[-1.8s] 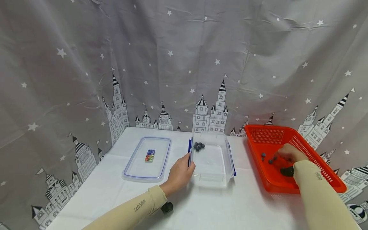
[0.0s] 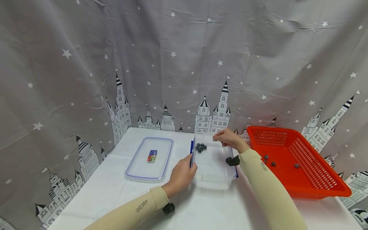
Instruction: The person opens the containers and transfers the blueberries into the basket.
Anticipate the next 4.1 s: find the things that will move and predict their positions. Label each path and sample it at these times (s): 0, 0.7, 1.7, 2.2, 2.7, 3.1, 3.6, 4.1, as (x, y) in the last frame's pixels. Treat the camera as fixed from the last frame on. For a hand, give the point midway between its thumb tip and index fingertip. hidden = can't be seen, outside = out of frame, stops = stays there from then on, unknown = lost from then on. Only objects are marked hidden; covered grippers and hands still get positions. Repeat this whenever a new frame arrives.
blueberry: (205, 147) (205, 147) (205, 147) (205, 147) (205, 147) (205, 146) (208, 137) (217, 130)
right hand: (206, 139) (200, 142) (201, 147) (200, 148) (200, 149) (200, 148) (202, 138) (211, 131)

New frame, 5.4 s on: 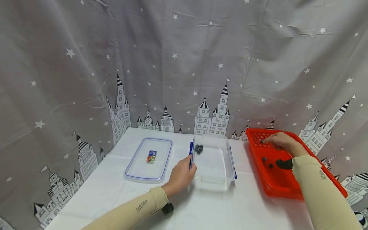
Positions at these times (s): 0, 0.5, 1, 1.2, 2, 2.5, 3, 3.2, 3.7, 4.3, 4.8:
blueberry: (262, 142) (268, 152) (269, 159) (268, 160) hidden hidden hidden hidden (269, 163) stops
right hand: (257, 144) (265, 153) (267, 159) (266, 160) (248, 140) (235, 133) (220, 134) (213, 134) (202, 137) (196, 141) (194, 144)

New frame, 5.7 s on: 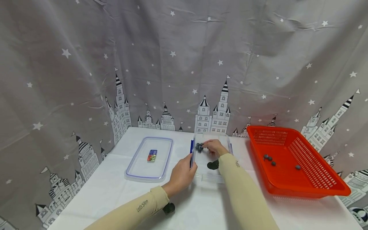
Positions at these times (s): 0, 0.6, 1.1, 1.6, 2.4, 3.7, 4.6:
blueberry: (202, 148) (202, 148) (202, 148) (202, 148) (202, 148) (234, 126) (264, 142)
right hand: (196, 146) (196, 147) (196, 148) (195, 149) (196, 148) (227, 127) (256, 143)

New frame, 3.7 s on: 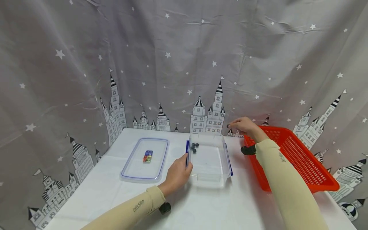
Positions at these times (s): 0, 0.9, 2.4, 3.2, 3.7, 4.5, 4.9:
blueberry: (228, 126) (258, 141) hidden hidden hidden (262, 159) (262, 159)
right hand: (222, 127) (250, 142) (244, 137) (221, 128) (204, 132) (193, 141) (191, 146)

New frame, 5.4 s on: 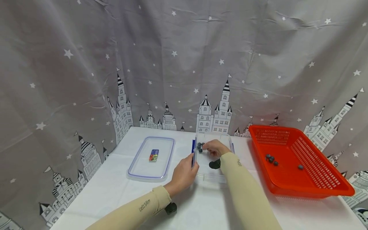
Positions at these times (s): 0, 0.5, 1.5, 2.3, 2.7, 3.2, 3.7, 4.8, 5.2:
blueberry: (201, 151) (201, 150) (202, 148) (219, 132) (235, 129) (258, 133) (268, 148) hidden hidden
right hand: (197, 149) (195, 150) (196, 148) (212, 132) (228, 130) (250, 135) (264, 147) (251, 135) (239, 127)

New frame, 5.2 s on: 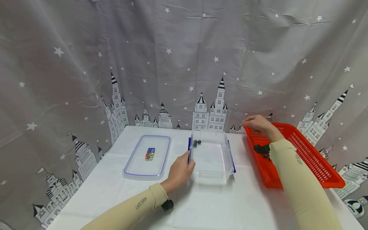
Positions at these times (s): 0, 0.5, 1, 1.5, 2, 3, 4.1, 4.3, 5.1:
blueberry: (195, 145) (195, 145) (195, 145) (195, 145) (195, 145) (194, 146) (201, 137) (204, 133) (232, 125)
right hand: (234, 124) (213, 126) (202, 132) (194, 137) (192, 144) (190, 147) (195, 137) (198, 134) (226, 125)

